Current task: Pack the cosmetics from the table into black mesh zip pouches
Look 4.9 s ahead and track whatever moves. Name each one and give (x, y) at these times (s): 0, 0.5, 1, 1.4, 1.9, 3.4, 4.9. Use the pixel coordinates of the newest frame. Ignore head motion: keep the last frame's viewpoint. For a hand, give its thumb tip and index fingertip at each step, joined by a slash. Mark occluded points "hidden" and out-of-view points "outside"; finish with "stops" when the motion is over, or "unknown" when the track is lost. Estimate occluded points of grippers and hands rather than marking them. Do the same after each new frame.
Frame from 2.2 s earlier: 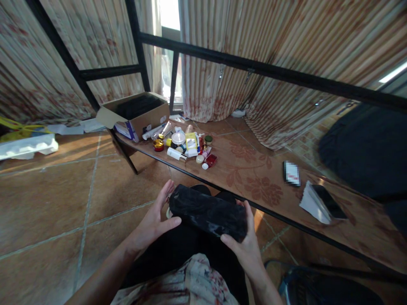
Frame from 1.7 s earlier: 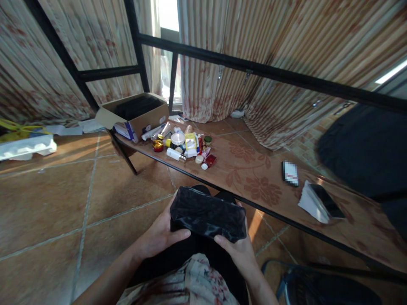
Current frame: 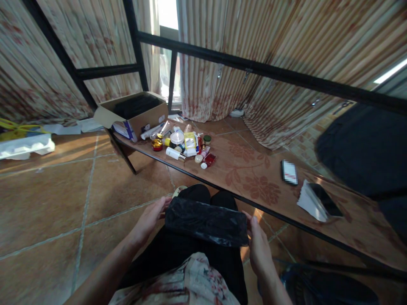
black mesh zip pouch: (207, 222) (206, 227) (207, 227) (209, 232) (205, 241) stops
left hand: (167, 196)/(177, 200) (174, 202)/(178, 201) (166, 206)/(176, 192) (165, 214)/(177, 193) (177, 234)/(183, 198) (191, 226)/(189, 233) (196, 222)/(199, 228)
right hand: (255, 218)/(240, 212) (248, 220)/(237, 213) (249, 233)/(242, 208) (254, 238)/(240, 211) (247, 247)/(243, 212) (213, 233)/(208, 238) (218, 230)/(212, 223)

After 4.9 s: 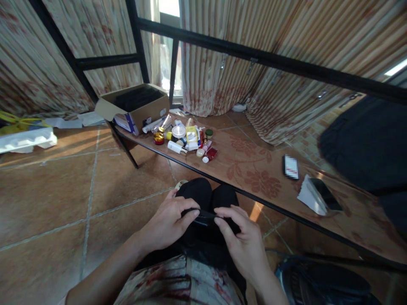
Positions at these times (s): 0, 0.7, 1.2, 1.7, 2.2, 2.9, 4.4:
black mesh zip pouch: (205, 230) (212, 211) (203, 216) (201, 222) (204, 221) (204, 222) (213, 219)
left hand: (198, 212)/(201, 218) (207, 218)/(210, 207) (202, 206)/(202, 188) (204, 211)/(205, 195) (203, 233)/(207, 196) (202, 218)/(211, 215) (211, 231)/(203, 242)
right hand: (219, 219)/(214, 213) (229, 219)/(225, 215) (218, 223)/(217, 215) (206, 222)/(204, 224) (203, 232)/(207, 234) (205, 233)/(207, 230) (227, 196)/(230, 214)

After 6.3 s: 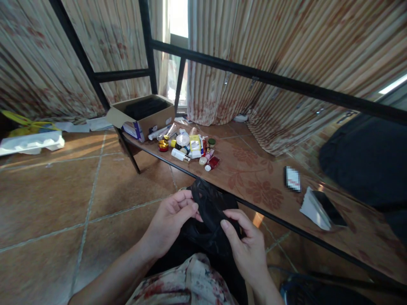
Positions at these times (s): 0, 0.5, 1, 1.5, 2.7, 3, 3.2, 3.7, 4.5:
black mesh zip pouch: (212, 216) (221, 223) (221, 214) (232, 199) (246, 159) stops
left hand: (201, 204)/(205, 202) (199, 231)/(210, 209) (198, 217)/(215, 224) (220, 207)/(229, 211) (235, 157)/(241, 148) (230, 154)/(235, 146) (232, 154)/(236, 145) (233, 153)/(237, 144) (231, 156)/(240, 147)
right hand: (224, 223)/(221, 217) (244, 217)/(239, 213) (247, 218)/(237, 211) (239, 214)/(243, 194) (258, 160)/(258, 152) (267, 163)/(266, 158) stops

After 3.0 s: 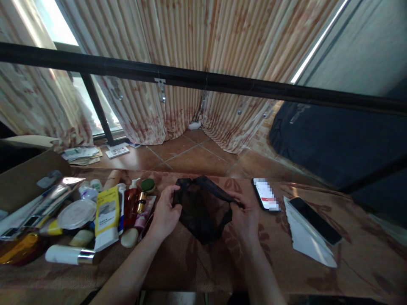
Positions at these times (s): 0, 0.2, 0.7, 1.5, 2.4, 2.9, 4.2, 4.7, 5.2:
black mesh zip pouch: (203, 210) (205, 208) (204, 208) (204, 208) (206, 207) (202, 202) (151, 267) (199, 251) (196, 213)
left hand: (177, 207)/(181, 189) (180, 205)/(182, 187) (180, 204)/(183, 187) (179, 210)/(188, 190) (187, 202)/(191, 190) (210, 239)/(202, 192) (171, 205)/(180, 214) (180, 200)/(184, 204) (186, 197)/(184, 184)
right hand: (233, 202)/(229, 193) (232, 202)/(229, 195) (230, 200)/(227, 194) (230, 200)/(226, 194) (228, 199)/(226, 194) (214, 198)/(216, 192) (224, 204)/(219, 199) (201, 231)/(195, 215) (210, 207)/(212, 204)

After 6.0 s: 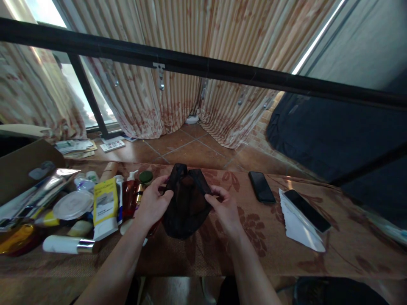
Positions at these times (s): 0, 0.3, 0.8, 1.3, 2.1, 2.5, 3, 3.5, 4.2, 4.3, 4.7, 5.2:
left hand: (171, 191)/(172, 178) (179, 192)/(176, 179) (185, 205)/(191, 200) stops
right hand: (207, 194)/(208, 188) (202, 193)/(205, 185) (190, 192)/(190, 190) (189, 191)/(188, 189) (192, 196)/(188, 195) (192, 195)/(188, 195) stops

